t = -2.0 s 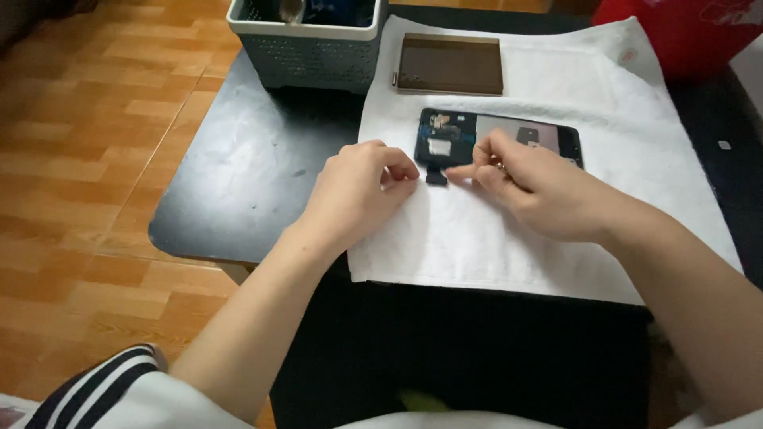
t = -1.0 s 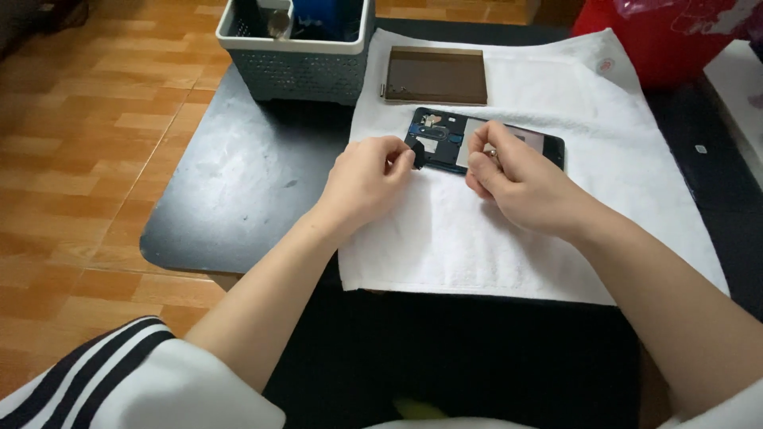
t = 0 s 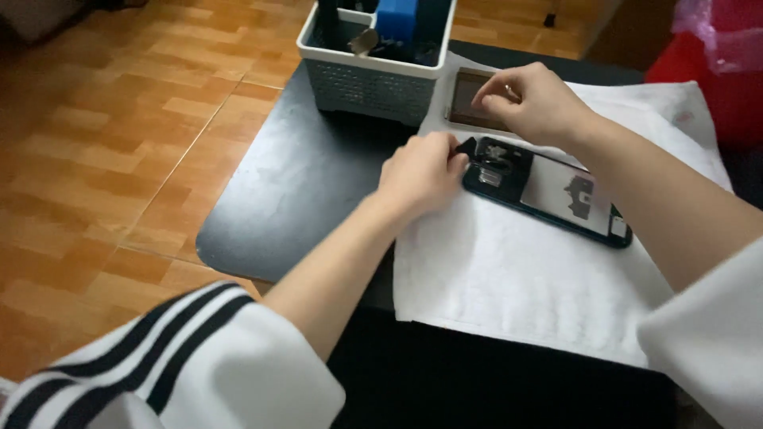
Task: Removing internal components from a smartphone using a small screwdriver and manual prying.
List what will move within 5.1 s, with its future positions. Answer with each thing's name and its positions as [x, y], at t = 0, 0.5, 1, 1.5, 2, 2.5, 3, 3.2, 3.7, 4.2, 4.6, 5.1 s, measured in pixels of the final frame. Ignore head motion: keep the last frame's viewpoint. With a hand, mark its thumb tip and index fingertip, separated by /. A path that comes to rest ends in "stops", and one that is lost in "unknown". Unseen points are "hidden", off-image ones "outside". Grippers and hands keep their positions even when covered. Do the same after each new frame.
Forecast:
small black plastic cover piece: [467, 148] [500, 153] [501, 153] [501, 150] [497, 153] [493, 149] [490, 150] [508, 144] [549, 176] [609, 190] [655, 201] [660, 208]
small metal screwdriver: [594, 182] [611, 177] [634, 201] [637, 201] [633, 204] [534, 137] [512, 141] [535, 140] [606, 158] [675, 183] [721, 198] [727, 199]
left hand: [465, 158]/[458, 163] [490, 156]/[467, 146] [486, 158]/[464, 150] [486, 146]/[496, 137] [457, 137]/[469, 134] [425, 143]/[449, 135] [435, 149]/[453, 146] [467, 169]/[461, 149] [480, 153]/[483, 140] [475, 156]/[482, 142] [454, 113]/[458, 98] [541, 208]/[543, 155]
right hand: [482, 103]/[473, 109] [574, 178]/[556, 198] [597, 200]/[576, 213] [599, 198]/[581, 203] [595, 212]/[584, 201] [507, 154]/[504, 149] [499, 148]/[499, 144] [517, 140]/[516, 135] [566, 164]/[556, 171] [623, 181]/[611, 188] [669, 196]/[658, 207] [673, 200]/[665, 207]

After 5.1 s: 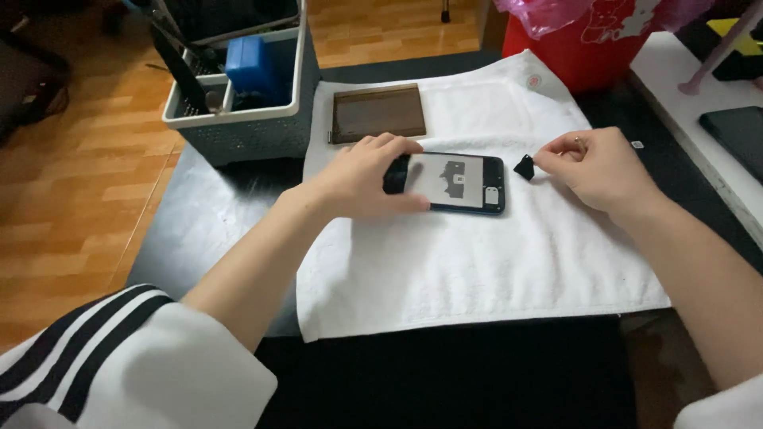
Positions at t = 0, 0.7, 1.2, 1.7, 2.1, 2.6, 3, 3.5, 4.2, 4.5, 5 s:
small black plastic cover piece: [525, 168] [450, 118] [438, 129] stops
small metal screwdriver: [578, 143] hidden hidden hidden [515, 155] [516, 157] [508, 148] [506, 147] [514, 156] [507, 158] [502, 158]
left hand: [423, 199]/[418, 150] [423, 232]/[415, 163] [347, 135]/[343, 93] [355, 86]/[353, 54] [341, 130]/[342, 110] [332, 28]/[338, 20] [334, 53]/[342, 53] [449, 165]/[454, 161] [430, 156]/[435, 159] [438, 163]/[437, 169] [444, 159]/[435, 172]
right hand: [538, 157]/[538, 164] [454, 107]/[457, 106] [453, 106]/[456, 105] [519, 126]/[502, 147] [511, 128]/[499, 159] [503, 132]/[503, 168] [491, 136]/[515, 166] [490, 144]/[510, 171] [507, 165]/[512, 174] [500, 165]/[508, 167] [492, 165]/[503, 179]

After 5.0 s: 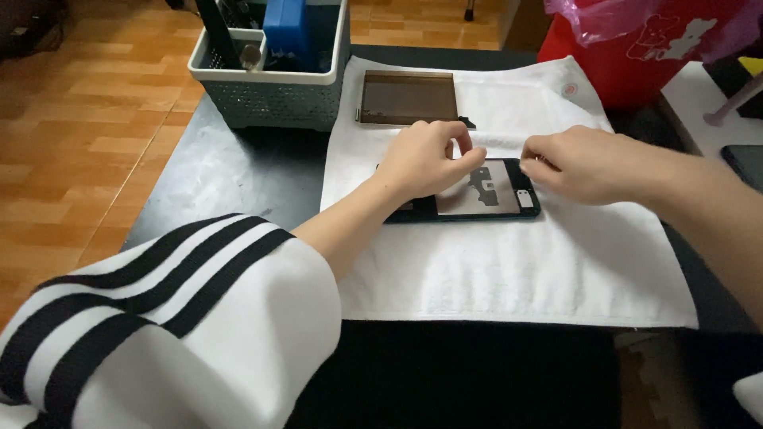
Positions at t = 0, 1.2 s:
right hand: [527, 163]/[532, 180] [529, 161]/[521, 160]

